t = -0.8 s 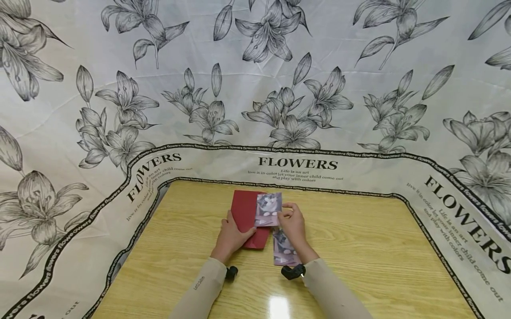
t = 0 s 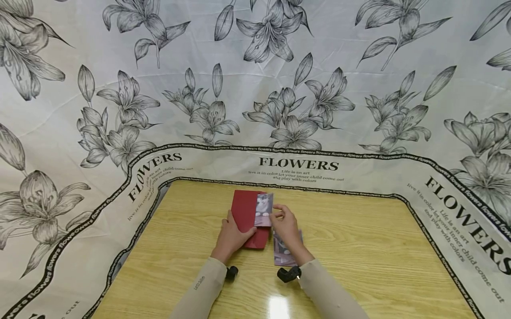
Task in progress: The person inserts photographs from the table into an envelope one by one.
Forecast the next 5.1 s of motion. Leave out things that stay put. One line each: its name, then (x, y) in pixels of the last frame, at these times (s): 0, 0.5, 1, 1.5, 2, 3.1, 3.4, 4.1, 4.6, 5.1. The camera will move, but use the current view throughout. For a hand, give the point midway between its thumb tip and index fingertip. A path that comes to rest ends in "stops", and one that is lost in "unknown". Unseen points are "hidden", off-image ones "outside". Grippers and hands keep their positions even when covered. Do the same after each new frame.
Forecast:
right hand: (278, 210) (273, 210) (269, 211) (267, 212) (269, 214) (302, 230) (306, 238) (305, 250) stops

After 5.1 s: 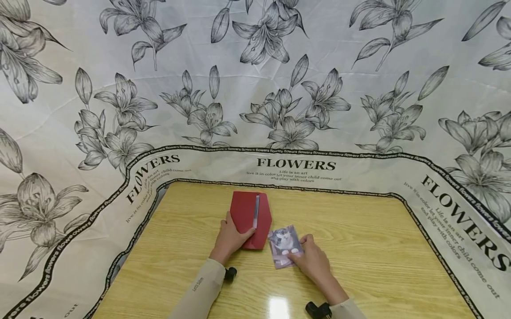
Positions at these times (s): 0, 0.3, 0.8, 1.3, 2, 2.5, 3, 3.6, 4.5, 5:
cat photograph: (284, 246) (284, 247) (288, 230) (282, 215) (269, 211) (264, 211) (261, 211) (258, 211) stops
right hand: (302, 248) (303, 244) (308, 228) (302, 215) (289, 211) (282, 211) (276, 212) (269, 213) (265, 215) (271, 216)

